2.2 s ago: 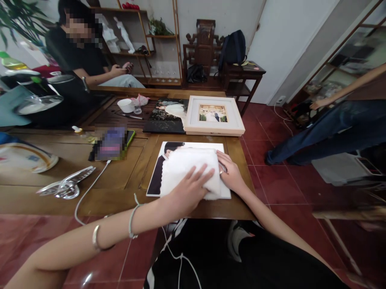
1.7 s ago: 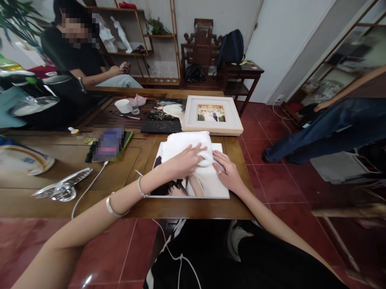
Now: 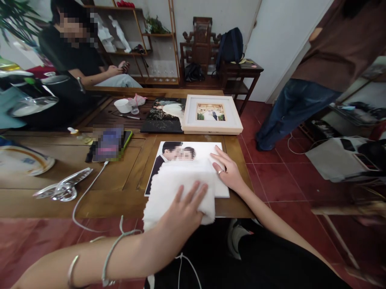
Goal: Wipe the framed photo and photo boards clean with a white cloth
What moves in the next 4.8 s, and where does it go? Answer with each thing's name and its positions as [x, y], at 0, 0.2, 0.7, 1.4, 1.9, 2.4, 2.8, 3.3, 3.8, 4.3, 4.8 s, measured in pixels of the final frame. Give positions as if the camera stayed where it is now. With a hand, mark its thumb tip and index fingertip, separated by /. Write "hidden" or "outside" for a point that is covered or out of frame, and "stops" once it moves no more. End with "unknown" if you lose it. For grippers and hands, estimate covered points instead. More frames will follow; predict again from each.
white cloth: [180, 193] [176, 169] [183, 163] [175, 156] [162, 159] [149, 168] [144, 189] [155, 146] [147, 200] [163, 147] [160, 195]
left hand: [196, 215]/[198, 213] [186, 189]/[195, 183] [196, 179]/[201, 177] [184, 168]/[192, 166] [170, 171]/[179, 171] [154, 187]/[160, 193] [141, 209]/[150, 221] [162, 156]/[169, 160] [141, 226]/[165, 233] [168, 157]/[176, 160] [157, 221]/[172, 229]

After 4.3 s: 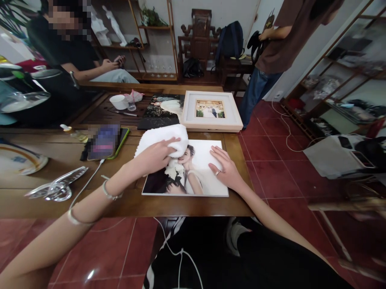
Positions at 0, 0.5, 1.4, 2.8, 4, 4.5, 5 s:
white cloth: [161, 145] [158, 194] [162, 173] [182, 159] [193, 183] [145, 167] [193, 168]
left hand: [166, 155]/[174, 158] [155, 221]/[171, 229] [172, 195]/[173, 198] [193, 178]/[200, 173] [215, 202]/[215, 197] [160, 182]/[163, 185] [210, 185]/[212, 185]
right hand: [209, 164]/[207, 151] [209, 164]/[207, 151] [209, 164]/[207, 152] [211, 162]/[207, 151] [215, 159]/[208, 151] [214, 160]/[207, 151] [220, 156]/[214, 144]

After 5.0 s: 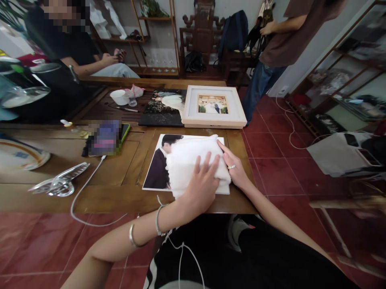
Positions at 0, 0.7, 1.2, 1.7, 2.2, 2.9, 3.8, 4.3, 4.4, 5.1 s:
white cloth: [195, 165] [180, 154] [208, 137] [164, 139] [134, 179] [149, 143] [150, 143] [136, 165] [133, 180] [161, 150]
left hand: [213, 182]/[214, 182] [193, 168]/[198, 166] [224, 144]/[224, 144] [177, 148]/[179, 148] [141, 199]/[144, 207] [156, 158]/[163, 161] [160, 156]/[165, 157] [136, 186]/[147, 192] [131, 200]/[146, 207] [169, 161]/[176, 161]
right hand: [224, 153]/[217, 140] [214, 160]/[210, 145] [214, 161]/[209, 153] [214, 160]/[208, 146] [216, 158]/[209, 147] stops

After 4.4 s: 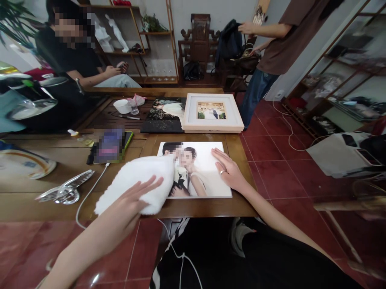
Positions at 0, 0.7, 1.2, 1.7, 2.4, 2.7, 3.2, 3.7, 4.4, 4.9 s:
white cloth: [137, 185] [163, 156] [170, 183] [174, 148] [183, 161] [185, 154] [191, 200] [157, 161] [199, 144] [191, 144]
left hand: [135, 206]/[149, 213] [170, 166]/[177, 166] [174, 205]/[185, 209] [189, 162]/[191, 159] [189, 181]/[201, 177] [201, 165]/[206, 160] [207, 229]/[209, 226] [176, 172]/[176, 169] [212, 147]/[214, 147] [191, 152]/[198, 157]

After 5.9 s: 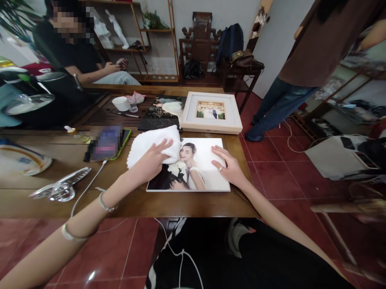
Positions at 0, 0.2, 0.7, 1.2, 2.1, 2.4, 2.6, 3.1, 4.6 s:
white cloth: [154, 147] [146, 172] [156, 150] [157, 180] [160, 157] [163, 193] [169, 180] [172, 163] [191, 192]
left hand: [154, 162]/[168, 161] [143, 194]/[162, 194] [153, 166]/[167, 164] [156, 205]/[167, 207] [164, 175]/[175, 173] [161, 222]/[174, 222] [164, 206]/[182, 205] [181, 183]/[188, 179] [207, 216]/[210, 210]

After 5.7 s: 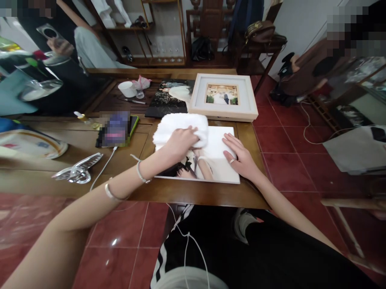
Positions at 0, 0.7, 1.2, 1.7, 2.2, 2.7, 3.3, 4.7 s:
white cloth: [181, 133] [168, 152] [169, 151] [169, 155] [171, 139] [178, 154] [172, 133] [200, 177]
left hand: [188, 140]/[192, 144] [167, 174]/[178, 175] [176, 168]/[185, 166] [179, 176]/[183, 177] [172, 153]/[184, 153] [185, 178]/[189, 180] [183, 148]/[189, 144] [216, 202]/[217, 198]

